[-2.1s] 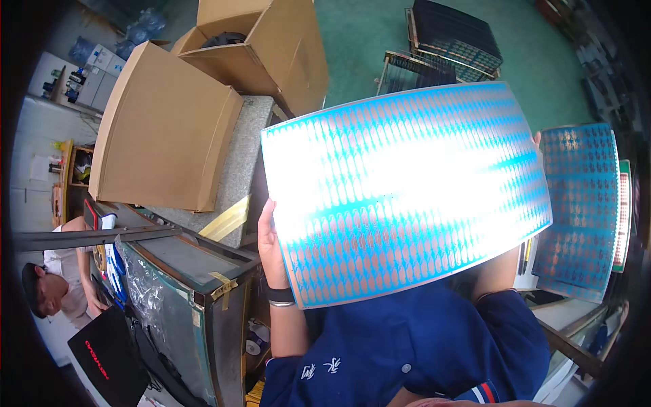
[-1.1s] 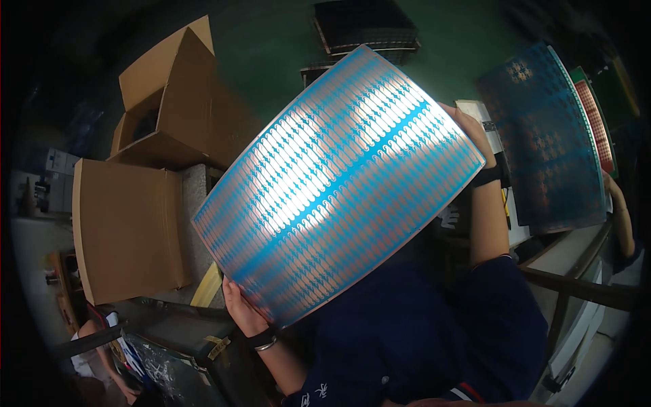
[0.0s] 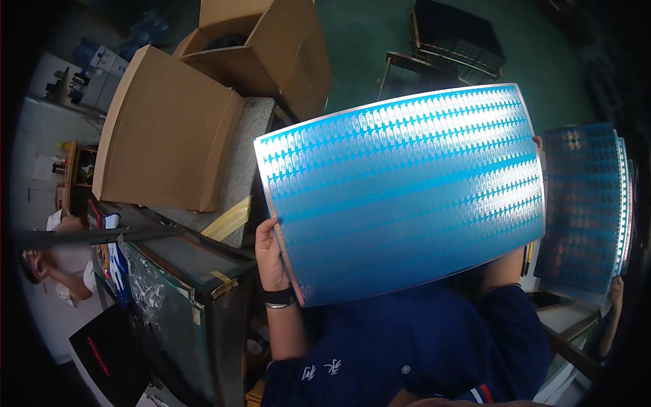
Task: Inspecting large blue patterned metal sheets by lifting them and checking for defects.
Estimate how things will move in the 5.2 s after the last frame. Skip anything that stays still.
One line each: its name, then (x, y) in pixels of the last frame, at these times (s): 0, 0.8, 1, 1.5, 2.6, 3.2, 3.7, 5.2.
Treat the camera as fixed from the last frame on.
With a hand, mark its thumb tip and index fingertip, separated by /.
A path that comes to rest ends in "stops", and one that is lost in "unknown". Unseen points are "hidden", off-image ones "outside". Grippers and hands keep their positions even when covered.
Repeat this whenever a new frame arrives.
blue patterned metal sheet: (407, 191) (435, 97) (445, 100) (520, 79) (423, 97) hidden hidden hidden
blue patterned metal sheet: hidden hidden hidden hidden hidden (403, 104) (432, 93) (412, 87)
left hand: (279, 230)/(276, 217) (347, 197)/(343, 183) (378, 198)/(379, 182) (340, 179)/(347, 200) (220, 111)/(236, 121) (265, 106)/(279, 117) (277, 106)/(291, 116) (323, 118)/(332, 104)
right hand: (527, 141)/(502, 131) (520, 197)/(497, 169) (503, 192)/(505, 168) (525, 154)/(536, 142) (429, 123)/(436, 111) (397, 144)/(403, 136) (470, 116)/(470, 119) (516, 132)/(502, 117)

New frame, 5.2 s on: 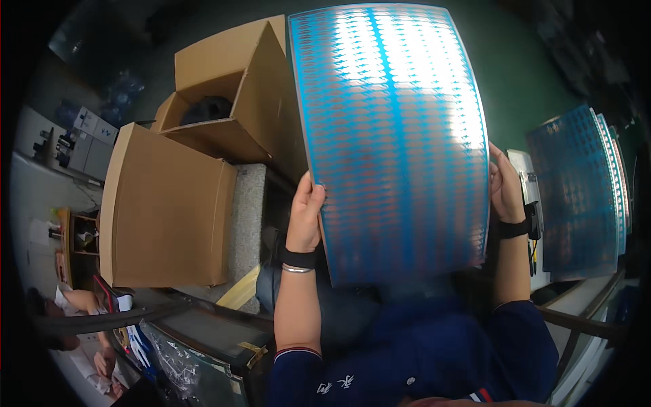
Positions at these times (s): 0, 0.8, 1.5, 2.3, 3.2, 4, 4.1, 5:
blue patterned metal sheet: (397, 137) (406, 185) (390, 198) (382, 170) (374, 143) (438, 99) (430, 108) (393, 133)
left hand: (318, 185)/(323, 168) (296, 180)/(293, 173) (288, 175)/(303, 158) (290, 178)/(295, 159) (298, 178)/(300, 160) (293, 179)/(297, 167) (294, 181)/(298, 170) (301, 183)/(307, 173)
right hand: (499, 153)/(483, 141) (511, 147)/(513, 138) (488, 162)/(473, 146) (479, 173)/(475, 151) (468, 178)/(465, 159) (469, 141)/(465, 136) (452, 143)/(454, 135) (401, 148)/(405, 132)

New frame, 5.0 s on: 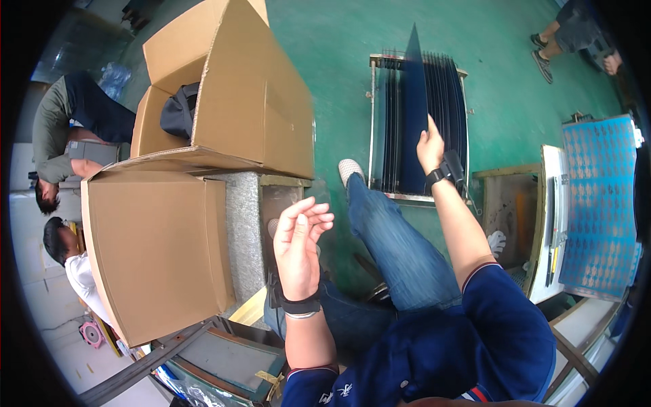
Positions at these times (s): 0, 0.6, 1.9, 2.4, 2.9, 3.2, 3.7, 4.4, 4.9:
blue patterned metal sheet: hidden hidden (421, 104) (449, 60) (388, 56) (355, 67) (378, 71) (459, 120) (460, 133)
left hand: (301, 217)/(309, 199) (321, 210)/(331, 193) (322, 188)/(334, 173) (325, 180)/(335, 166) (338, 231)/(342, 171) (344, 219)/(339, 169) (328, 226)/(334, 180) (309, 211)/(318, 191) (293, 212)/(296, 204)
right hand: (424, 131)/(429, 112) (406, 155)/(407, 148) (436, 140)/(434, 136) (548, 119)/(532, 100) (457, 174)/(456, 131) (432, 197)/(431, 152) (524, 111)/(509, 100) (612, 182)/(610, 160) (598, 197)/(596, 172)

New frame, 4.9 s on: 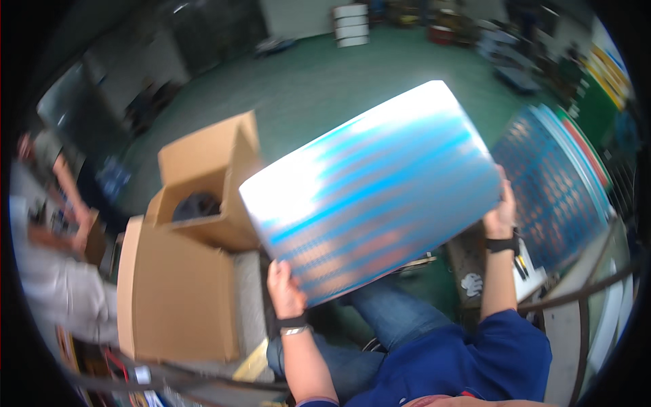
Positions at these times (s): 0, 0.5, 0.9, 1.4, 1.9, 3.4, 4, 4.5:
blue patterned metal sheet: (374, 188) (397, 206) (379, 220) (378, 222) (380, 218) (373, 218) stops
left hand: (287, 260)/(288, 257) (260, 263)/(273, 268) (267, 261)/(281, 272) (274, 259)/(289, 270) stops
right hand: (508, 180)/(499, 167) (504, 195)/(494, 185) (498, 195)/(491, 185) (502, 188)/(495, 180) stops

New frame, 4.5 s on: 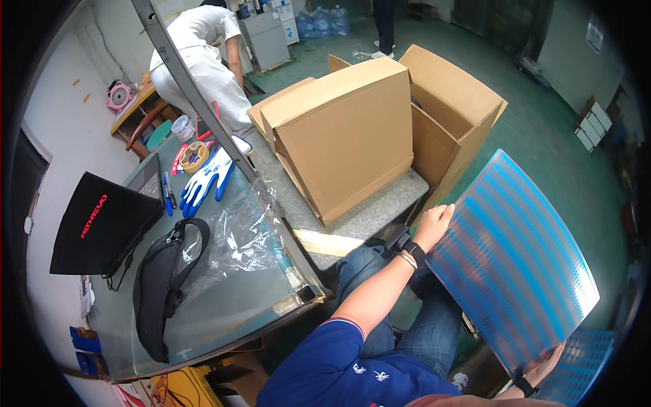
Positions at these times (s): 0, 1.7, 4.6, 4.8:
blue patterned metal sheet: (514, 263) (510, 256) (501, 303) (508, 286)
left hand: (452, 205)/(444, 220) (447, 203)/(440, 218) (441, 203)/(446, 197) (445, 218)/(450, 204)

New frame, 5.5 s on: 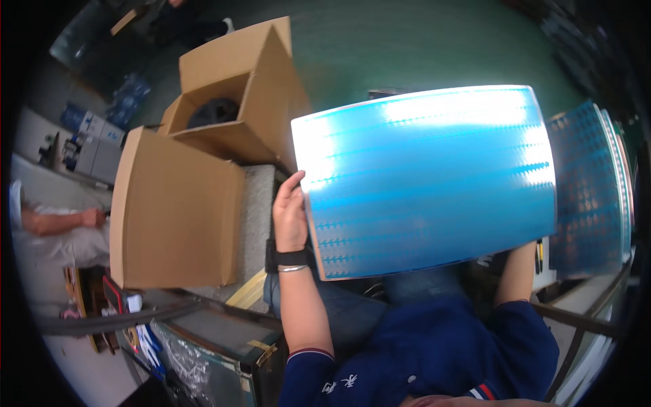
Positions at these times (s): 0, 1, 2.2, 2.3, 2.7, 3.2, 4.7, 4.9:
blue patterned metal sheet: (427, 181) (435, 176) (407, 136) (410, 136) (401, 135) hidden hidden hidden
left hand: (301, 192)/(301, 174) (307, 193)/(314, 189) (327, 184)/(337, 181) (325, 185)/(335, 182) (332, 185)/(342, 184) (338, 186)/(347, 185) (318, 180)/(324, 167) (321, 182)/(326, 169)
right hand: (546, 171)/(533, 151) (524, 166)/(511, 148) (420, 159)/(425, 146) (421, 158)/(426, 145) (403, 157)/(406, 141) (389, 178)/(393, 170) (495, 172)/(475, 165) (498, 173)/(475, 163)

